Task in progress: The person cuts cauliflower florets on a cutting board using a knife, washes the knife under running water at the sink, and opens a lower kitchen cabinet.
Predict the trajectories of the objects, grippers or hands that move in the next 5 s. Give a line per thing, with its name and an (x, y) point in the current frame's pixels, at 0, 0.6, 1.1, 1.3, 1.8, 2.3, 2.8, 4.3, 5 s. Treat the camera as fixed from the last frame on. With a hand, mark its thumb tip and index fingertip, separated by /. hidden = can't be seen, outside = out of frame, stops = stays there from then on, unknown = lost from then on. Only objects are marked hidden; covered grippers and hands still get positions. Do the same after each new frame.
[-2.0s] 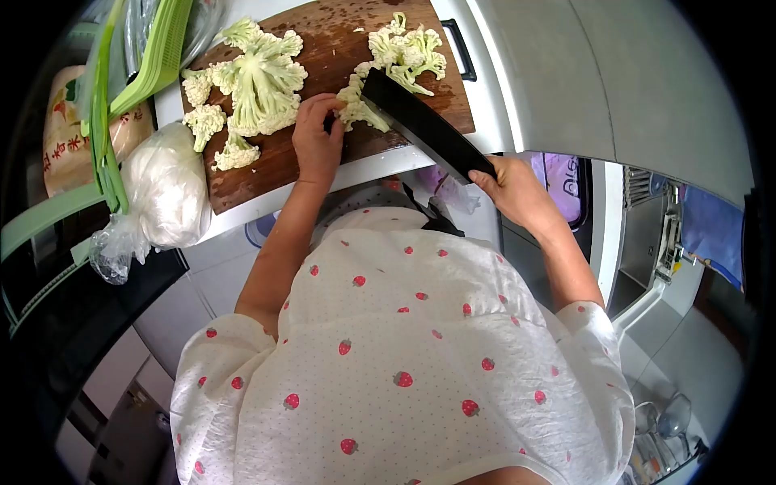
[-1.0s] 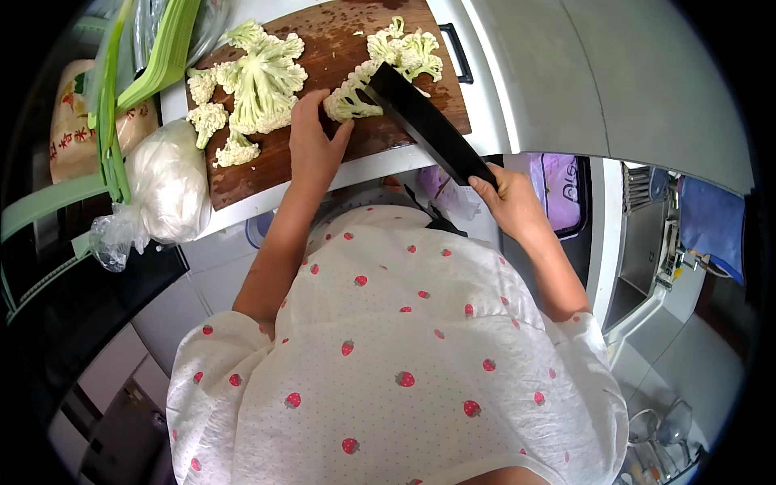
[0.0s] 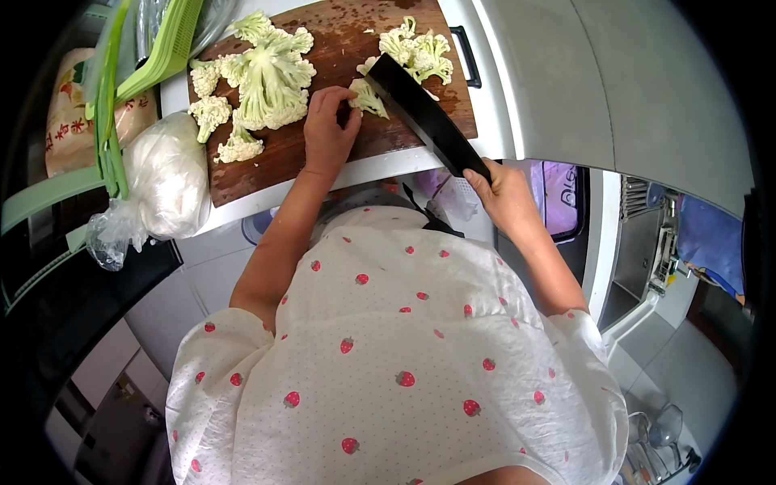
black kitchen cleaver: (427, 116) (402, 115) (387, 105) (403, 99) (463, 84) (469, 66) (403, 101) (333, 108) (307, 62)
large cauliflower chunk: (272, 79) (272, 79) (272, 79) (272, 79) (272, 79) (273, 69) (306, 86) (319, 87) (322, 97)
small cauliflower floret: (366, 98) (355, 93) (351, 95) (353, 94) (370, 41) hidden hidden hidden hidden
left hand: (353, 109)/(353, 94) (348, 109)/(343, 98) (349, 108)/(344, 99) (355, 118)/(343, 96) (392, 74)/(370, 32) (283, 71)/(241, 49) (300, 115)/(277, 79) (326, 101)/(314, 91) (324, 110)/(298, 89)
right hand: (467, 172)/(475, 175) (449, 160)/(457, 155) (438, 142)/(446, 142) (448, 149)/(454, 152) (462, 133)/(477, 111) (470, 125)/(478, 100) (437, 156)/(434, 122) (415, 168)/(389, 120) (376, 101)/(360, 72)

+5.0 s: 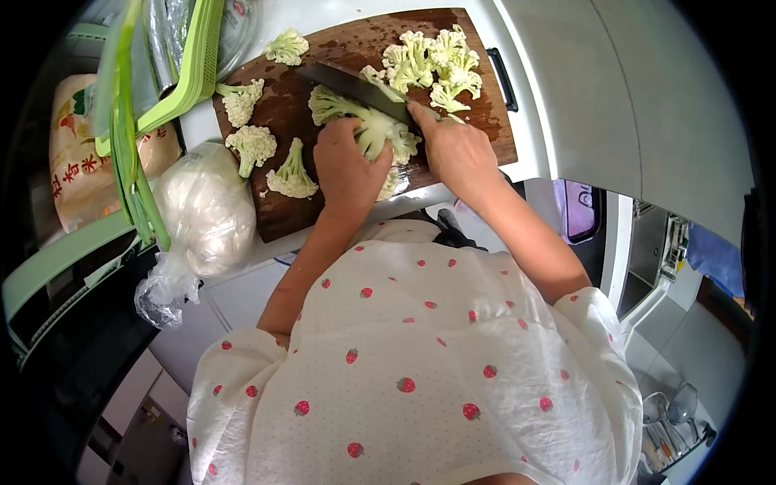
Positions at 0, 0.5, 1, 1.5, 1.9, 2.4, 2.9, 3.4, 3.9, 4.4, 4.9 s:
black kitchen cleaver: (364, 95) (397, 139) (400, 140) (379, 126) (356, 106) (456, 74) (497, 96) (484, 117) (491, 134) (476, 174) (475, 170)
large cauliflower chunk: (373, 127) (367, 131) (369, 131) (372, 132) (373, 139) (324, 105) (313, 115) stops
long-stemmed cauliflower floret: hidden hidden hidden hidden hidden hidden (401, 53) (397, 145) (372, 147) (397, 147) (400, 141)
left hand: (385, 145)/(358, 125) (383, 144)/(358, 122) (386, 142)/(361, 124) (382, 142)/(355, 124) (382, 145)/(356, 130) (330, 132)/(305, 101) (397, 62)/(397, 47) (399, 143)/(383, 132) (429, 141)/(430, 119) (406, 163)/(399, 130) (389, 168)/(384, 141)
right hand: (439, 139)/(419, 107) (484, 200)/(463, 157) (490, 203)/(468, 161) (475, 185)/(449, 144) (437, 151)/(419, 114) (482, 145)/(476, 124) (509, 176)/(507, 152) (510, 192)/(504, 165) (521, 206)/(515, 178) (523, 227)/(514, 203) (518, 216)/(512, 203)

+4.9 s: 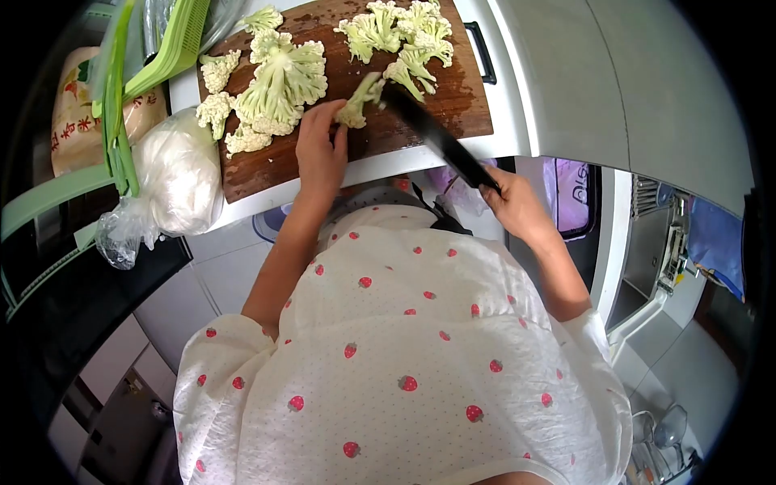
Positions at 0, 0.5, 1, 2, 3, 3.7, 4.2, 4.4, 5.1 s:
black kitchen cleaver: (436, 133) (453, 115) (432, 130) (416, 115) (418, 100) (359, 121) (316, 98) (319, 98) (324, 104)
large cauliflower chunk: (283, 82) (283, 82) (283, 82) (283, 82) (349, 97) (342, 87) (337, 89) stops
left hand: (346, 130)/(341, 102) (348, 120)/(336, 96) (355, 108)/(351, 92) (347, 111)/(343, 104) (339, 122)/(325, 84) (338, 123)/(318, 96) (335, 125)/(320, 101) (324, 120)/(308, 97) (326, 123)/(309, 97)
right hand: (484, 185)/(479, 171) (489, 175)/(486, 164) (480, 188)/(472, 170) (457, 171)/(457, 161) (454, 161)/(452, 152) (454, 173)/(418, 129) (408, 145)/(375, 101) (407, 144)/(376, 100) (423, 159)/(387, 110)

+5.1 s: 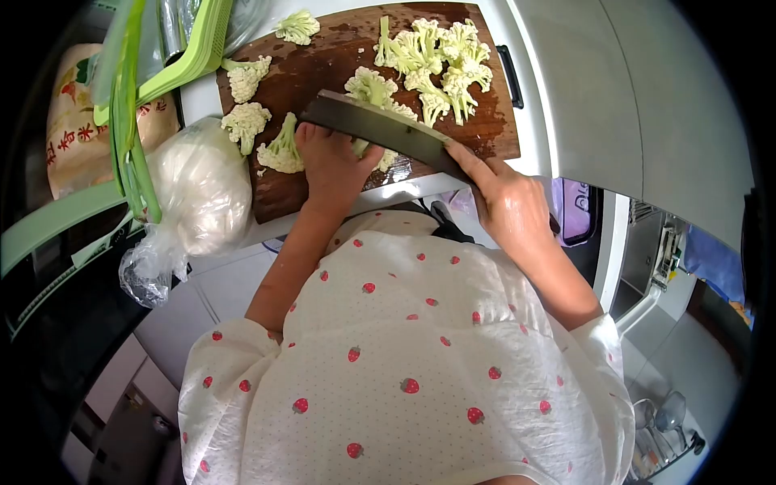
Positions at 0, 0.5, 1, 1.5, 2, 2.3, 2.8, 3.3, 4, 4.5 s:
black kitchen cleaver: (388, 131) (369, 121) (352, 98) (443, 89) (422, 126) (409, 128) (370, 96) (368, 94) (424, 112) (414, 130)
large cauliflower chunk: (375, 107) (376, 129) (380, 134) (348, 103) (346, 103) (353, 101) (346, 97) (350, 115) (352, 112) (357, 111)
left hand: (376, 146)/(361, 118) (381, 146)/(365, 120) (382, 152)/(370, 122) (335, 110)/(329, 77) (344, 117)/(323, 94) (349, 118)/(327, 98) (342, 113)/(318, 101) (348, 121)/(325, 108) (354, 129)/(331, 109) (357, 124)/(336, 106)
right hand: (483, 193)/(456, 145) (465, 175)/(439, 131) (434, 141)/(410, 108) (474, 157)/(471, 134) (470, 195)/(462, 170) (471, 193)/(463, 158) (438, 146)/(421, 120) (419, 131)/(412, 113) (473, 181)/(465, 157) (476, 192)/(466, 165)

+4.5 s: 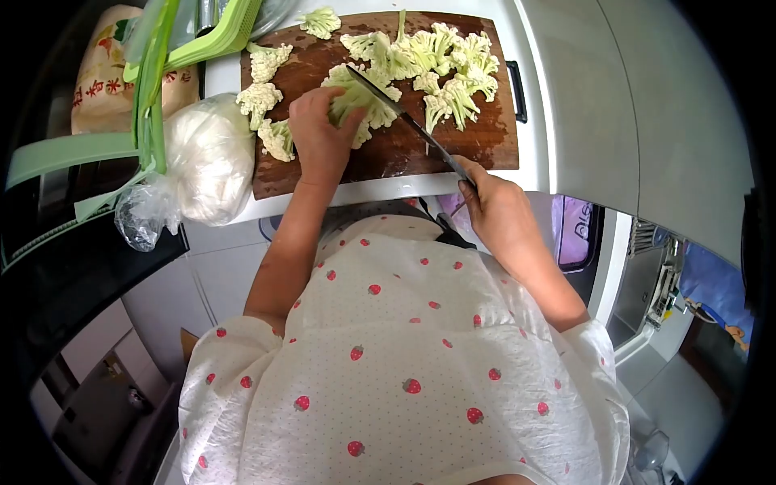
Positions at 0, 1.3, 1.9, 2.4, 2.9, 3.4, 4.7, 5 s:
black kitchen cleaver: (410, 121) (390, 90) (409, 61) (418, 99) (417, 111) (389, 91) (479, 72) (498, 99)
large cauliflower chunk: (360, 101) (365, 101) (329, 106) (339, 102) (348, 100) (345, 103) (361, 74) (349, 60)
left hand: (360, 113)/(342, 93) (362, 112)/(346, 91) (343, 128)/(325, 106) (345, 127)/(325, 92) (357, 120)/(329, 93) (351, 120)/(336, 101) (371, 121)/(376, 100) (372, 88)/(365, 73)
right hand: (464, 186)/(457, 160) (445, 144)/(442, 135) (435, 116)/(439, 110) (456, 159)/(452, 143) (467, 171)/(462, 153) (442, 146)/(438, 135) (488, 132)/(485, 131) (509, 169)/(507, 164)

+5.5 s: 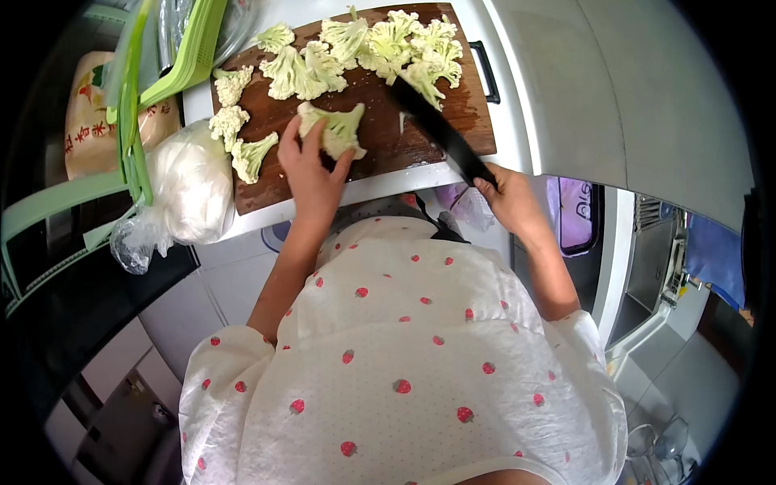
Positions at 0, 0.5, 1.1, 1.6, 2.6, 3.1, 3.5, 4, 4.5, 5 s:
black kitchen cleaver: (439, 127) (439, 127) (445, 128) (445, 131) (438, 131) (418, 123) (431, 126) (429, 128) (413, 125) (430, 118)
fan-shaped cauliflower slice: (335, 129) (361, 112) (380, 100) (381, 103) (374, 106) (371, 105) (371, 106) (370, 106) (368, 106) (371, 96)
left hand: (347, 152)/(324, 121) (359, 135)/(332, 95) (368, 109)/(358, 88) (365, 110)/(353, 97) (364, 107)/(352, 93) (358, 109)/(344, 105) (357, 108)/(345, 102) (356, 110)/(344, 104) (355, 110)/(345, 105) (357, 99)/(348, 95)
right hand: (475, 184)/(475, 177) (477, 179)/(475, 168) (479, 184)/(478, 182) (482, 183)/(486, 184) (473, 187)/(480, 189) (458, 176)/(463, 177) (466, 183)/(475, 184) (471, 181)/(482, 182) (454, 177)/(461, 179) (463, 176)/(471, 182)

